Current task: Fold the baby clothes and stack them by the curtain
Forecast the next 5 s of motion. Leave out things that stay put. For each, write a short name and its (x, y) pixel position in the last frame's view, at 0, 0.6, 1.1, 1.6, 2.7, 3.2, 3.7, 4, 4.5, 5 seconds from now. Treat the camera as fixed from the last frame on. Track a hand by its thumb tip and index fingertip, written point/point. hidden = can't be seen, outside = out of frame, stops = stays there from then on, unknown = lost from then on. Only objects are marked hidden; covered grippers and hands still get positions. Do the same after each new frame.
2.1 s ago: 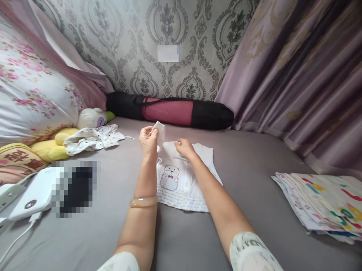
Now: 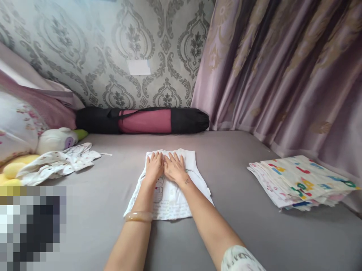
left hand: (163, 160)/(162, 154) (163, 158)/(160, 153) (159, 158)/(157, 154) (153, 155)/(152, 152) (138, 158)/(141, 152) (141, 159)/(144, 153) (143, 159)/(145, 154) (147, 158)/(149, 153) (164, 159)/(164, 158) (167, 162)/(162, 155)
right hand: (166, 163)/(165, 155) (169, 160)/(171, 153) (171, 159)/(173, 153) (177, 155)/(182, 149) (161, 160)/(163, 151) (154, 155)/(156, 154) (154, 155)/(157, 149) (155, 159)/(158, 152) (171, 155)/(177, 150) (172, 159)/(176, 151)

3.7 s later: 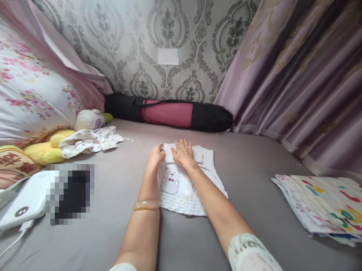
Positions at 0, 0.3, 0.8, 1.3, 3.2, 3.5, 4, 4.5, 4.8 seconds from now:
white baby shirt with bear print: (188, 179) (188, 179) (188, 179) (188, 179) (189, 183) (189, 183) (189, 178) (191, 164) (189, 157)
left hand: (162, 150)/(164, 145) (165, 150)/(168, 145) (182, 154)/(181, 152) (184, 157)/(179, 149) (150, 199)/(159, 201) (149, 199)/(162, 199) (158, 188)/(163, 185) (167, 155)/(171, 152) (169, 146)/(172, 143)
right hand: (172, 148)/(176, 142) (173, 152)/(175, 145) (188, 150)/(195, 147) (190, 155)/(194, 148) (234, 214)/(215, 206) (234, 211)/(213, 205) (223, 196)/(211, 192) (218, 165)/(208, 158) (214, 156)/(206, 149)

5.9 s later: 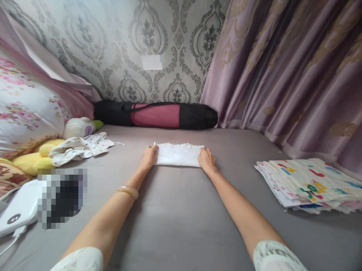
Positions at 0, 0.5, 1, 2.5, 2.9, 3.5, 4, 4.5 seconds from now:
left hand: (156, 150)/(159, 148) (161, 148)/(160, 145) (177, 152)/(177, 148) (162, 150)/(156, 146) (163, 149)/(156, 145) (168, 152)/(164, 146) (175, 154)/(172, 147) (175, 154)/(171, 147)
right hand: (203, 153)/(200, 150) (199, 148)/(199, 147) (179, 154)/(177, 147) (192, 151)/(198, 147) (193, 150)/(198, 146) unknown

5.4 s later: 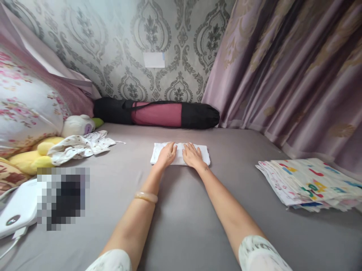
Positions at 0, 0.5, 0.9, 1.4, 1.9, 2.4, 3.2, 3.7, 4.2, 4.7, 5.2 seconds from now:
left hand: (176, 146)/(176, 143) (160, 147)/(163, 139) (155, 147)/(157, 139) (152, 146)/(153, 139) (151, 146)/(153, 139) (150, 145)/(151, 138) (159, 145)/(162, 138) (167, 149)/(171, 142) (177, 152)/(179, 147) (177, 151)/(175, 146) (174, 149)/(172, 144)
right hand: (183, 150)/(183, 145) (176, 152)/(177, 146) (170, 149)/(172, 143) (166, 150)/(169, 145) (159, 151)/(162, 145) (152, 151)/(154, 144) (173, 148)/(175, 142) (177, 148)/(177, 143) unknown

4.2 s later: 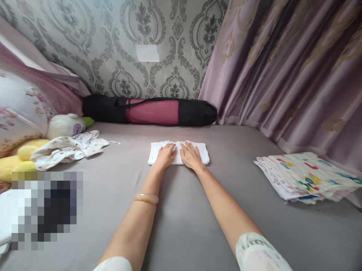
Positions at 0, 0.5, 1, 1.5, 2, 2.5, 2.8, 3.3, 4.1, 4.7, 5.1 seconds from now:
white baby shirt with bear print: (179, 154) (179, 154) (179, 154) (179, 154) (179, 154) (179, 153) (179, 153) (181, 149) (183, 165) stops
left hand: (175, 151)/(177, 146) (176, 150)/(173, 145) (173, 148)/(170, 143) (168, 149)/(164, 144) (167, 148)/(165, 147) (158, 146)/(162, 143) (158, 146)/(161, 143) (160, 141)/(161, 139) (154, 173)/(163, 172) (175, 162)/(177, 155) (181, 166)/(178, 156)

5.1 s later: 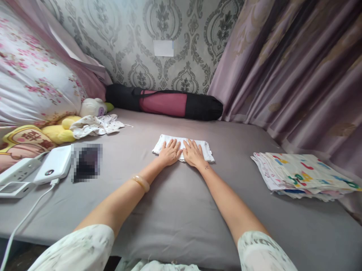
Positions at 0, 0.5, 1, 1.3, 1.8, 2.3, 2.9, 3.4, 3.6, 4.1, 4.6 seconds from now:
left hand: (181, 151)/(180, 143) (181, 145)/(181, 140) (182, 145)/(182, 144) (181, 145)/(178, 140) (177, 144)/(174, 140) (170, 144)/(169, 139) (162, 145)/(162, 139) (161, 145)/(161, 139) (160, 144)/(160, 139) (158, 144)/(159, 139) (156, 143)/(159, 138)
right hand: (184, 150)/(184, 142) (186, 144)/(185, 139) (185, 145)/(184, 140) (188, 145)/(189, 141) (192, 145)/(194, 141) (197, 146)/(200, 141) (183, 144)/(186, 139) (179, 143)/(182, 137) (173, 143)/(177, 138) (169, 142)/(173, 137) (162, 142)/(166, 136)

